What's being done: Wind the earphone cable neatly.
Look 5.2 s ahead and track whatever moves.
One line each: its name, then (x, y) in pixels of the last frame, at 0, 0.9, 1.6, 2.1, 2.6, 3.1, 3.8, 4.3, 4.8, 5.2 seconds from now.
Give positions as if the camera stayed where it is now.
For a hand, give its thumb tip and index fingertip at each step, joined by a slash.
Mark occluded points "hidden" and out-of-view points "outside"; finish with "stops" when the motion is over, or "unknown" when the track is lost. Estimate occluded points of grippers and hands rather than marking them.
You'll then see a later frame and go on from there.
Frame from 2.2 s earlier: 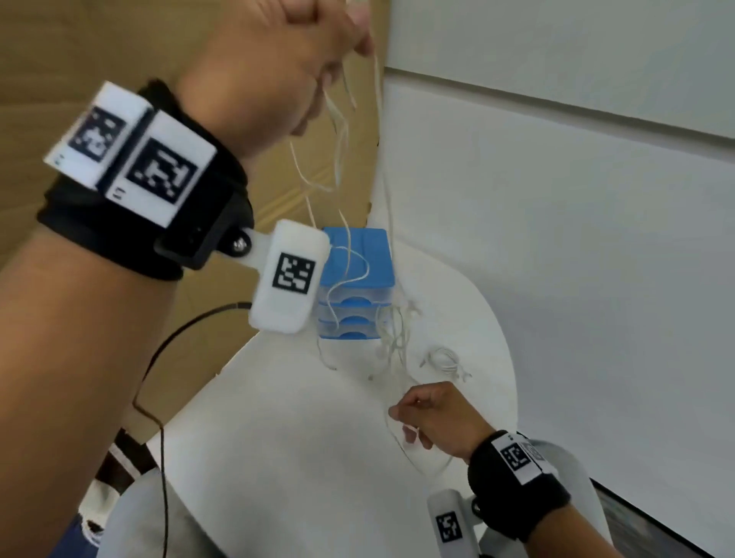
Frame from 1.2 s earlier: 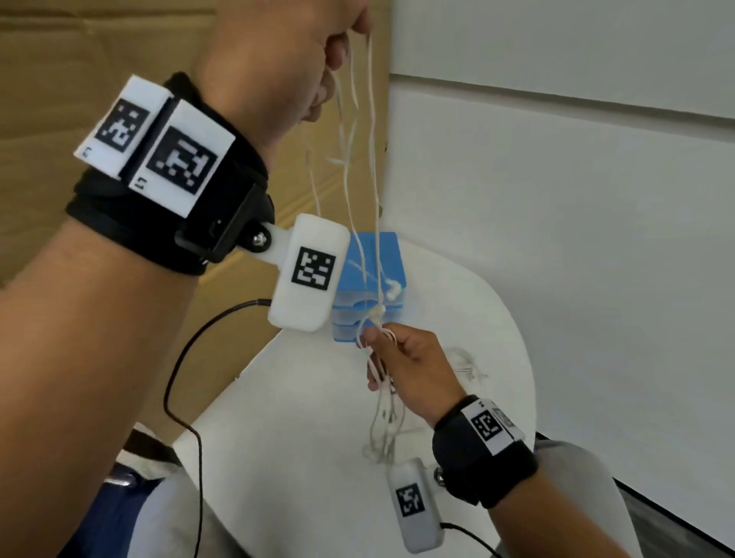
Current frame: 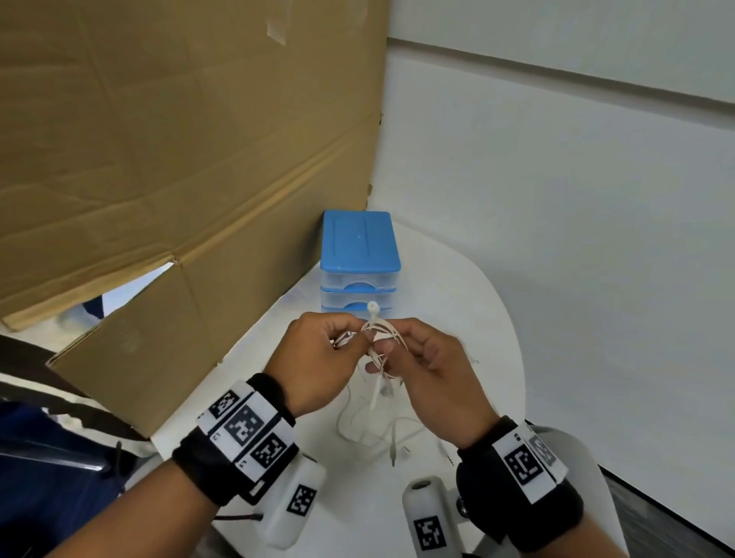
white earphones with thin cable: (370, 336) (350, 351) (353, 211) hidden hidden hidden (322, 168) (318, 265) (315, 326) (313, 360)
off-white earphones with flat cable: (379, 414) (409, 415) (415, 424) hidden hidden hidden (350, 412) (372, 442) stops
left hand: (373, 329)/(383, 340) (349, 303)/(358, 322) outside/(352, 37) unknown
right hand: (382, 340)/(369, 327) (417, 328)/(419, 317) (399, 405)/(404, 408) unknown

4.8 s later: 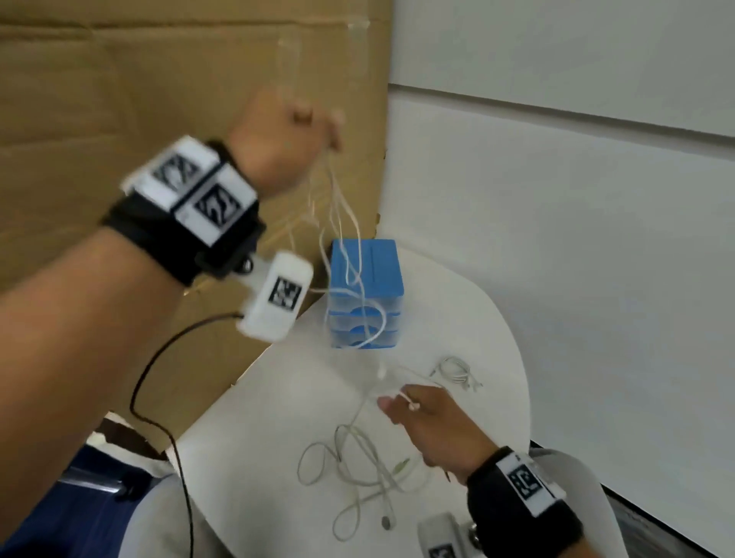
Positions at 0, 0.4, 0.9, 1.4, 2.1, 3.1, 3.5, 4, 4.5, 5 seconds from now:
white earphones with thin cable: (318, 346) (318, 379) (302, 358) (308, 360) (360, 377) (325, 387) (351, 363) (340, 373) (310, 343) (321, 335)

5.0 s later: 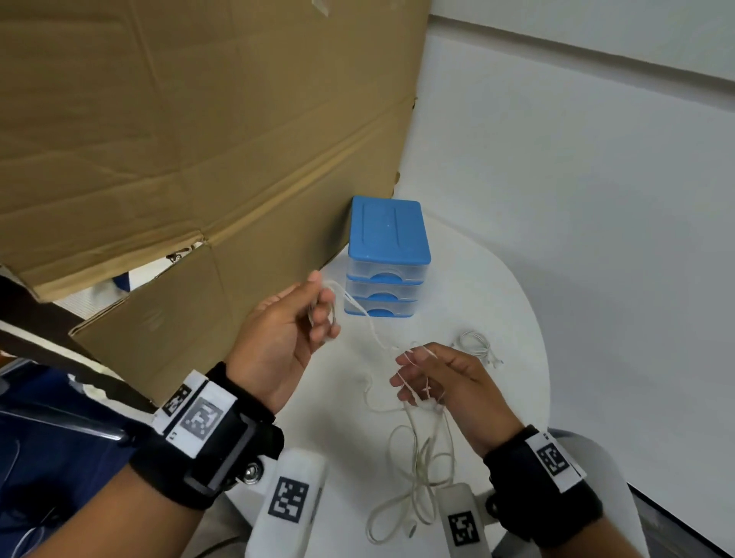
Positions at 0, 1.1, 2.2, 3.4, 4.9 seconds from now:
white earphones with thin cable: (350, 305) (370, 327) (354, 356) (371, 249) (324, 193)
left hand: (323, 274)/(333, 297) (377, 313)/(388, 354) (350, 326)/(343, 352) (363, 183)/(337, 255) (304, 94)/(302, 147)
right hand: (415, 352)/(398, 367) (413, 324)/(405, 308) (417, 369)/(423, 378) (376, 296)/(366, 322) (387, 326)/(377, 331)

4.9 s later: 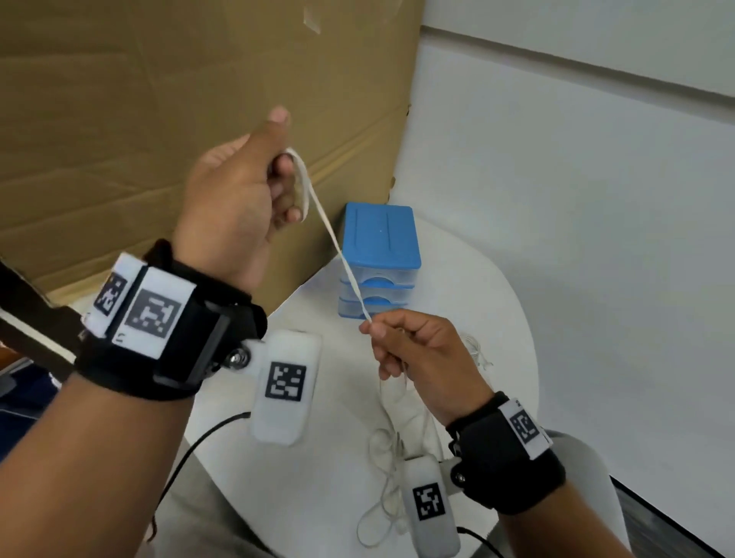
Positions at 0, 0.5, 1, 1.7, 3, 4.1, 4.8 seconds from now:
white earphones with thin cable: (310, 201) hidden hidden (328, 252) (360, 252) (387, 314) (385, 358)

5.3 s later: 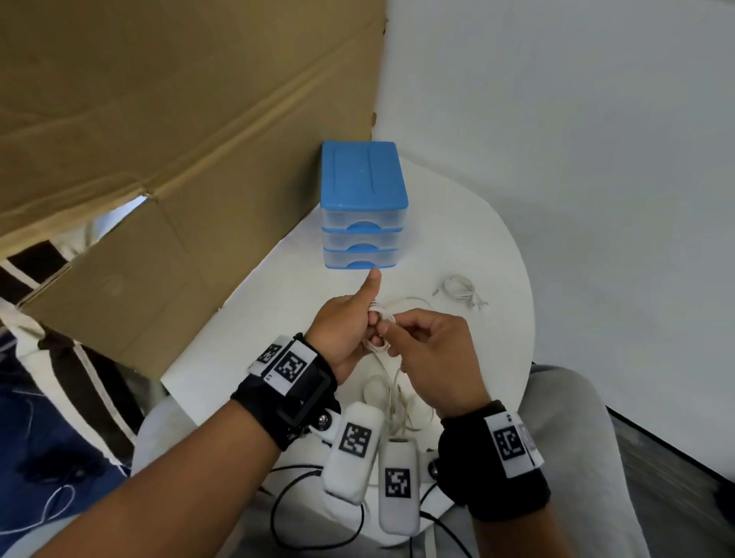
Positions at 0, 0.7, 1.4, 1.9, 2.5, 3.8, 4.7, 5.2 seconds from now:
white earphones with thin cable: (379, 327) (402, 328) (403, 342) (402, 335) (413, 330) (412, 311) (467, 317) (472, 318)
left hand: (378, 267)/(373, 315) (398, 331)/(408, 332) (422, 325)/(423, 335) (409, 345)/(418, 323) (406, 336)/(416, 317) (401, 299)/(396, 315) (398, 354)/(392, 351) (411, 373)/(418, 343)
right hand: (382, 320)/(377, 332) (408, 328)/(404, 333) (410, 337)/(406, 348) (408, 335)/(404, 343) (418, 327)/(415, 339) (418, 321)/(419, 311) (479, 307)/(489, 312) (411, 368)/(419, 388)

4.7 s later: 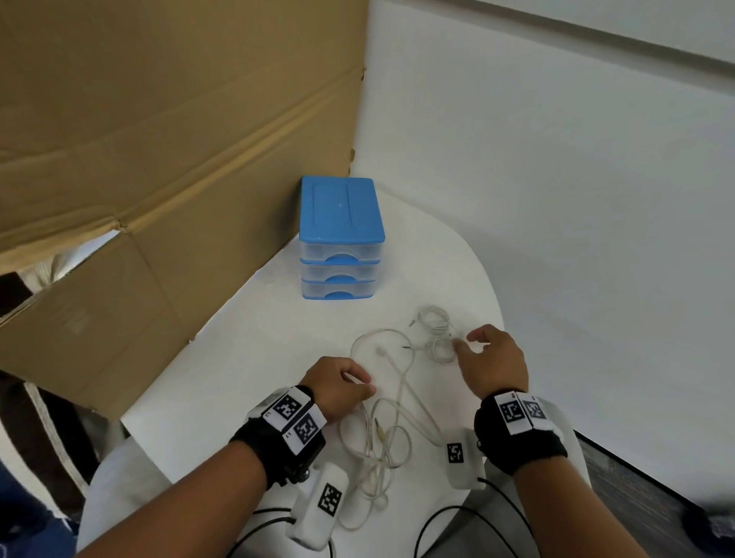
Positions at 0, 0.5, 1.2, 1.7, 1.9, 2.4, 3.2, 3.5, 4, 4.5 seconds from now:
off-white earphones with flat cable: (377, 428) (377, 435) (332, 321) (328, 319) (323, 317) (330, 357) (307, 307) (314, 308) (320, 309) (329, 308)
left hand: (375, 386)/(370, 383) (388, 406)/(396, 375) (326, 285)/(336, 299) (311, 301)/(343, 259) (347, 312)/(346, 263) (332, 267)/(340, 266) (296, 240)/(303, 242) (306, 242)/(313, 246) (315, 247)/(317, 255) (318, 248)/(320, 248)
right hand: (454, 338)/(464, 342) (388, 401)/(397, 422) (355, 278)/(358, 273) (339, 310)/(318, 265) (349, 262)/(329, 259) (345, 286)/(333, 290) (380, 282)/(380, 230) (349, 250)/(338, 264) (346, 256)/(341, 269) (350, 263)/(341, 270)

